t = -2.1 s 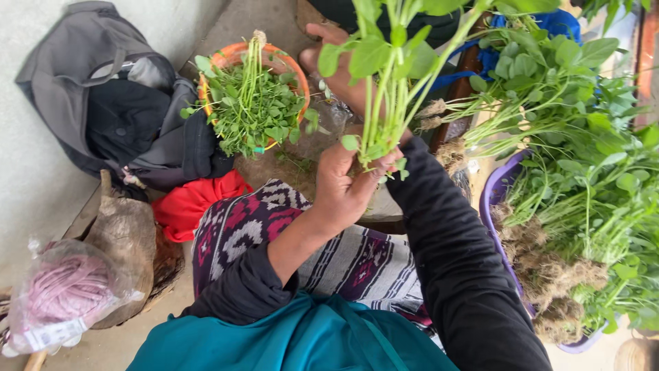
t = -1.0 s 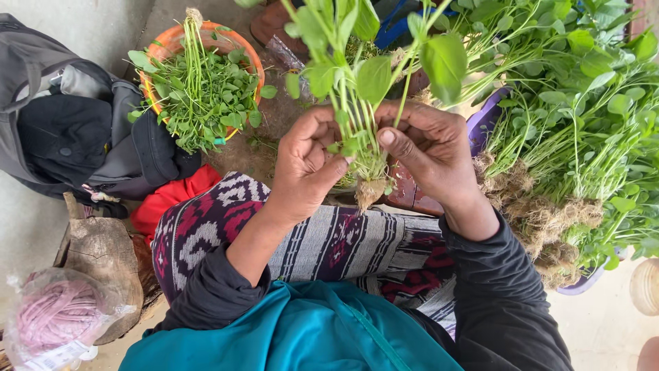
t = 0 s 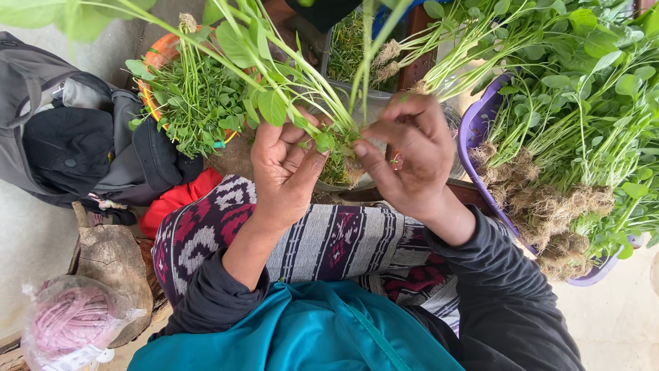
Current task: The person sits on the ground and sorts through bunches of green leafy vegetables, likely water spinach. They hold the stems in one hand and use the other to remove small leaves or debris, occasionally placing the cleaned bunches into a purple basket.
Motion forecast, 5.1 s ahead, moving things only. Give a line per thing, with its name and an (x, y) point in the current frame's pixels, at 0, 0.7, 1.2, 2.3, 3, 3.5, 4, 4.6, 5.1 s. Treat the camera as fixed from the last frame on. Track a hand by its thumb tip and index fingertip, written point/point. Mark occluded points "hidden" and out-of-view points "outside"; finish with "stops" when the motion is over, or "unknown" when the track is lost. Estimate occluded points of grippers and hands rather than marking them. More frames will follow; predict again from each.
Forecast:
bunch of leafy greens with roots: (299, 88) (282, 95) (303, 99) (337, 45) outside (375, 3) (383, 20) (386, 17) (375, 21)
left hand: (325, 147)/(304, 107) (327, 148)/(307, 122) (336, 155)/(309, 121) (358, 117)/(343, 62) (385, 70)/(379, 10) (357, 68)/(366, 4) (362, 112)/(399, 27) (368, 97)/(378, 33) (363, 82)/(352, 34)
right hand: (353, 142)/(366, 127) (346, 159)/(344, 134) (359, 138)/(356, 134) (370, 92)/(370, 88) (393, 73)/(397, 57) (390, 95)/(384, 56) (385, 104)/(387, 82) (430, 85)/(419, 64) (370, 102)/(372, 84)

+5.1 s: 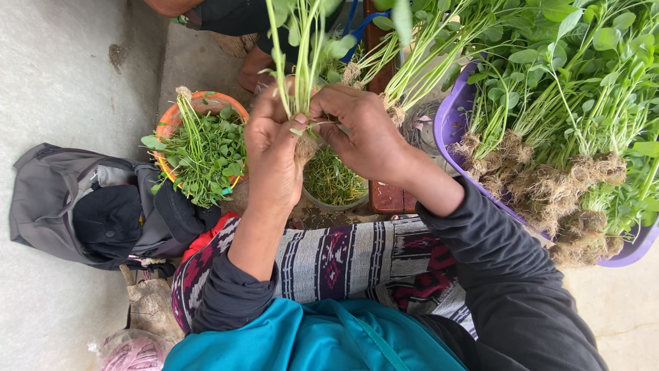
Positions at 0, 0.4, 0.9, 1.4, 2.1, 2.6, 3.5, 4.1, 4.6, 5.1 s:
bunch of leafy greens with roots: (302, 62) (298, 73) (300, 66) (295, 68) (288, 73) (294, 73) (308, 73) (305, 79) (306, 80) (321, 81)
left hand: (308, 116)/(287, 77) (314, 123)/(306, 91) (302, 120)/(283, 76) (302, 116)/(285, 94) (295, 121)/(280, 102) (304, 120)/(288, 100) (304, 123)/(299, 84) (304, 138)/(290, 87) (309, 139)/(294, 107) (322, 145)/(309, 112)
right hand: (320, 131)/(313, 116) (353, 90)/(353, 83) (340, 86)/(321, 60) (329, 108)/(318, 87) (336, 96)/(344, 101) (324, 118)/(325, 113) (331, 105)/(339, 90) (318, 129)/(308, 85) (326, 109)/(329, 113) (311, 127)/(311, 113)

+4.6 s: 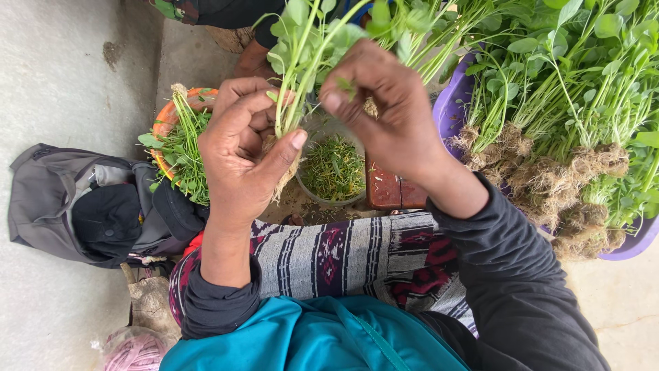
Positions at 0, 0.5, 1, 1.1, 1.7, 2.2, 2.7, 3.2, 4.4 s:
bunch of leafy greens with roots: (301, 72) (316, 73) (315, 79) (311, 77) (314, 80) (317, 82) (308, 80) (309, 84) (243, 80)
left hand: (305, 133)/(289, 100) (319, 139)/(304, 105) (297, 122)/(288, 102) (292, 119)/(286, 103) (285, 115)/(285, 102) (298, 121)/(299, 106) (296, 122)/(297, 106) (295, 121)/(289, 107) (274, 118)/(277, 87)
right hand: (322, 102)/(326, 106) (307, 121)/(306, 107) (341, 73)/(342, 68) (350, 76)/(353, 58) (333, 81)/(333, 64) (335, 95)/(329, 82) (321, 82)/(331, 85) (307, 127)/(302, 112) (318, 96)/(303, 78)

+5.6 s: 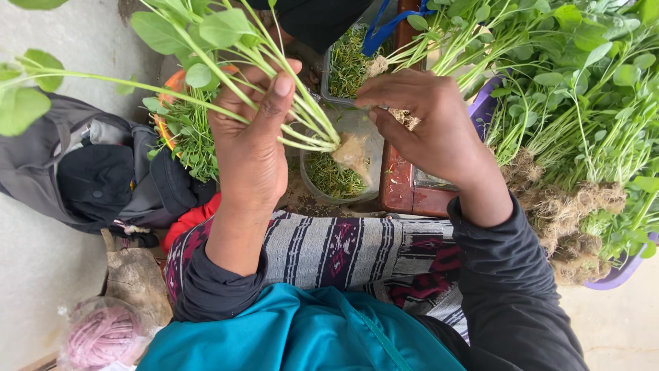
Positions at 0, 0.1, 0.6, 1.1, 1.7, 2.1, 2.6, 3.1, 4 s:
bunch of leafy greens with roots: (252, 77) (239, 76) (218, 76) (205, 91) (211, 93) (216, 91) (216, 90) (222, 91) (218, 78)
left hand: (286, 85)/(284, 75) (285, 84)/(280, 71) (314, 101)/(285, 45) (306, 92)/(294, 84) (305, 92)/(295, 84) (298, 92)/(290, 81) (310, 90)/(304, 89) (306, 94)/(307, 87) (297, 127)/(294, 73)
right hand: (375, 113)/(361, 97) (364, 118)/(358, 103) (358, 120)/(354, 108) (344, 139)/(327, 120) (354, 129)/(351, 116) (361, 115)/(366, 119) (328, 131)/(326, 109) (374, 93)/(368, 88) (342, 124)/(333, 105)

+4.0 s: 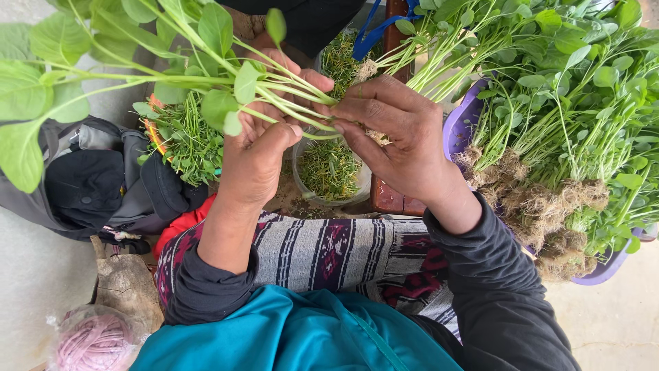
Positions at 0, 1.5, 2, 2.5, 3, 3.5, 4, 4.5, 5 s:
bunch of leafy greens with roots: (216, 80) (226, 97) (237, 98) (225, 82) (273, 69) (310, 76) (322, 77) stops
left hand: (294, 130)/(292, 77) (301, 137)/(301, 97) (305, 143)/(310, 102) (322, 127)/(312, 88) (331, 124)/(343, 124) (345, 133)/(343, 116) (348, 139)/(345, 122) (347, 137)/(346, 108) (345, 140)/(344, 124)
right hand: (338, 127)/(330, 108) (342, 140)/(342, 123) (355, 125)/(353, 121) (349, 119)/(349, 111) (373, 112)/(372, 92) (375, 105)/(376, 96) (367, 116)/(376, 94) (383, 99)/(389, 76) (381, 114)/(384, 74)

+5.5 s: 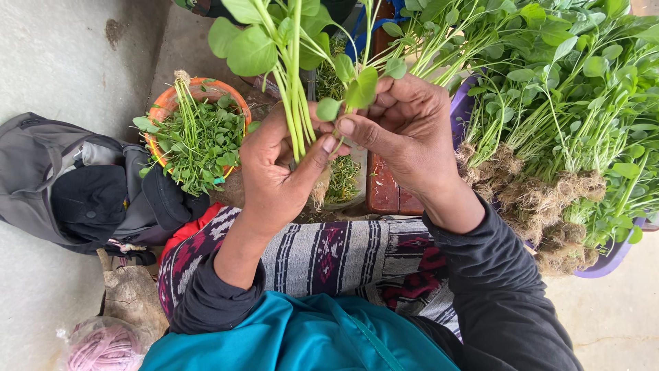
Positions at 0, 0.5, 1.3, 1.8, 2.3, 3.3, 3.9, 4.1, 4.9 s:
bunch of leafy greens with roots: (304, 85) (298, 88) (282, 87) (279, 85) (272, 84) (250, 49) (188, 66) (213, 63) (253, 76)
left hand: (328, 137)/(325, 114) (326, 135)/(321, 116) (311, 123)/(306, 109) (292, 121)/(301, 112) (287, 125)/(302, 122) (267, 147)/(281, 119) (198, 141)/(237, 79) (223, 142)/(253, 75) (289, 150)/(299, 110)
right hand: (347, 123)/(355, 103) (346, 135)/(338, 115) (353, 105)/(355, 91) (360, 94)/(355, 94) (312, 145)/(306, 132) (245, 77)/(241, 71) (308, 69)/(301, 54) (296, 141)/(292, 125) (333, 148)/(332, 140)

